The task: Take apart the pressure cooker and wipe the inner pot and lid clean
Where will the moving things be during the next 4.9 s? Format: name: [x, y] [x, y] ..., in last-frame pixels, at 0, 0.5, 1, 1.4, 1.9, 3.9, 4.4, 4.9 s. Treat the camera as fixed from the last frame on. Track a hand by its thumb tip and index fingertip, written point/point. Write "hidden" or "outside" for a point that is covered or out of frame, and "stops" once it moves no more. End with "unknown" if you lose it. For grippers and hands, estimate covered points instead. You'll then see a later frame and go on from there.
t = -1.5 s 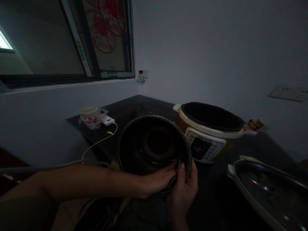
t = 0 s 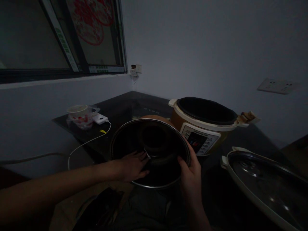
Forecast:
black and gold inner pot: [151, 152] [151, 151] [156, 149] [155, 150] [157, 151] [155, 146] [159, 151] [157, 148]
black and white cleaning cloth: [145, 158] [170, 167] [174, 166] [156, 161] [184, 164] [177, 146] [146, 124] [185, 138]
left hand: [148, 174]/[150, 159] [173, 166]/[180, 156] [177, 169]/[185, 158] [160, 176]/[166, 162] [187, 157]/[193, 147] [172, 130]/[182, 123] [140, 107]/[149, 102] [206, 141]/[191, 121]
right hand: [179, 155]/[183, 139] [178, 158]/[184, 146] [186, 162]/[187, 151] [183, 165]/[187, 154] [188, 167]/[187, 160] [178, 165]/[190, 150] [178, 165]/[188, 151] unknown

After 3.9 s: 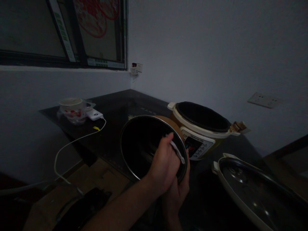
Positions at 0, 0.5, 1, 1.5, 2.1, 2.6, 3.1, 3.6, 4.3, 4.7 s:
black and gold inner pot: [152, 149] [156, 154] [154, 150] [152, 147] [157, 157] [157, 162] [156, 162] [157, 165] [154, 164] [155, 162]
black and white cleaning cloth: [176, 150] [146, 126] [184, 143] [180, 164] [176, 185] [141, 188] [153, 154] [166, 117] [137, 163] [149, 155]
left hand: [172, 134]/[183, 128] [142, 108]/[151, 104] [204, 148]/[190, 127] [195, 183]/[188, 146] outside/[184, 179] [132, 210]/[146, 187] [132, 140]/[140, 146] [158, 135]/[183, 147] [133, 181]/[141, 169] unknown

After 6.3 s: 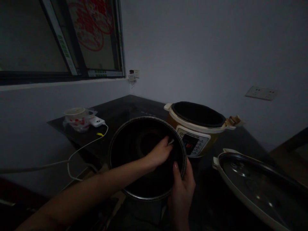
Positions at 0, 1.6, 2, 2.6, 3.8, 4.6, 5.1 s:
black and gold inner pot: [148, 158] [149, 152] [148, 152] [149, 154] [147, 152] stops
black and white cleaning cloth: [170, 143] [137, 154] [156, 167] [160, 142] [159, 142] [144, 138] [145, 156]
left hand: [174, 146]/[179, 141] [130, 167]/[134, 164] [147, 180]/[161, 170] [154, 146]/[162, 136] [153, 149]/[162, 142] [137, 142]/[143, 141] [136, 163]/[139, 165]
right hand: [175, 162]/[180, 152] [172, 156]/[180, 144] [173, 157]/[181, 146] [173, 160]/[182, 148] [172, 155]/[178, 143] [171, 155]/[178, 142] [168, 158]/[175, 142]

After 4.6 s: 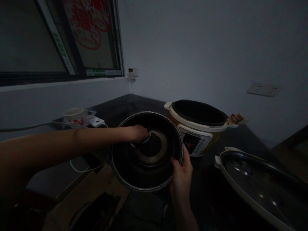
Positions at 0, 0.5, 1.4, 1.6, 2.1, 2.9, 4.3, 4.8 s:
black and white cleaning cloth: [144, 138] [146, 156] [155, 144] [157, 141] [161, 140] [147, 151] [158, 136] [166, 149]
left hand: [137, 142]/[143, 141] [136, 164]/[139, 165] unknown
right hand: [172, 155]/[179, 142] [170, 158]/[176, 141] [173, 158]/[182, 144] [173, 159]/[181, 143] stops

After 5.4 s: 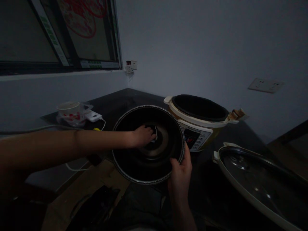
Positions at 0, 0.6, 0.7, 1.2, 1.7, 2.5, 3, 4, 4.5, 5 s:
black and white cleaning cloth: [153, 133] [158, 141] [155, 130] [142, 136] [160, 154] [155, 155] [141, 129] [165, 143] [158, 133] [152, 155]
left hand: [148, 141]/[153, 138] [151, 150]/[157, 147] [152, 134]/[156, 133] [134, 146]/[139, 143] [153, 161]/[163, 158] [149, 159]/[154, 159] [139, 134]/[140, 136] [165, 148]/[170, 147] [154, 131]/[162, 131] [143, 158]/[154, 158]

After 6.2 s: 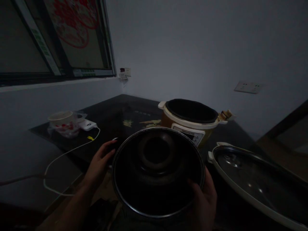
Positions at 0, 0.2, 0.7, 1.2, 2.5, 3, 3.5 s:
black and gold inner pot: [158, 172] [170, 176] [166, 171] [158, 165] [164, 167] [165, 167] [173, 166]
black and white cleaning cloth: [115, 146] [126, 149] [124, 147] [121, 159] [143, 180] [142, 153] [165, 172]
left hand: [118, 147]/[117, 141] [129, 148]/[124, 138] [125, 151]/[119, 143] [120, 162]/[127, 150] [148, 196]/[155, 171] [137, 164]/[150, 144] [157, 191]/[187, 171]
right hand: [190, 176]/[199, 163] [202, 183]/[211, 172] [199, 178]/[204, 165] [189, 160]/[190, 150] [159, 191]/[153, 166] [155, 198]/[153, 178] [175, 200]/[175, 178]

